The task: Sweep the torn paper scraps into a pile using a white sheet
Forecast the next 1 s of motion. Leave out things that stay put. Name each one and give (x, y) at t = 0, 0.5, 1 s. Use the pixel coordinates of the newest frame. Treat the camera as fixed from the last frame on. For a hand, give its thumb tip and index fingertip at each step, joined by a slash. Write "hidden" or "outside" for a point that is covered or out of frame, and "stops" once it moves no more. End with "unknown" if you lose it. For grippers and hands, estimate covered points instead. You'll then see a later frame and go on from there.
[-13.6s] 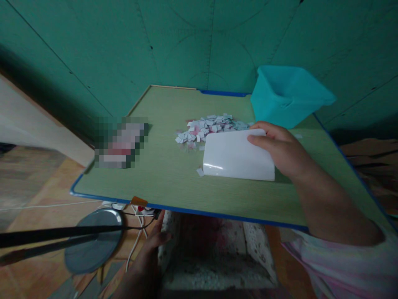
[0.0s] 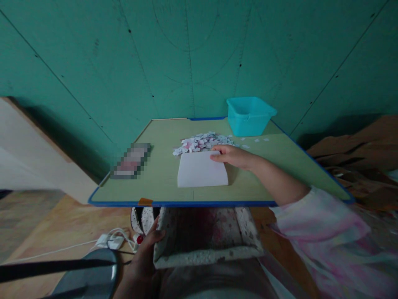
white sheet: (202, 169) (196, 179) (199, 182)
right hand: (210, 160)/(212, 160) (206, 170)/(209, 170) (209, 174)/(214, 174)

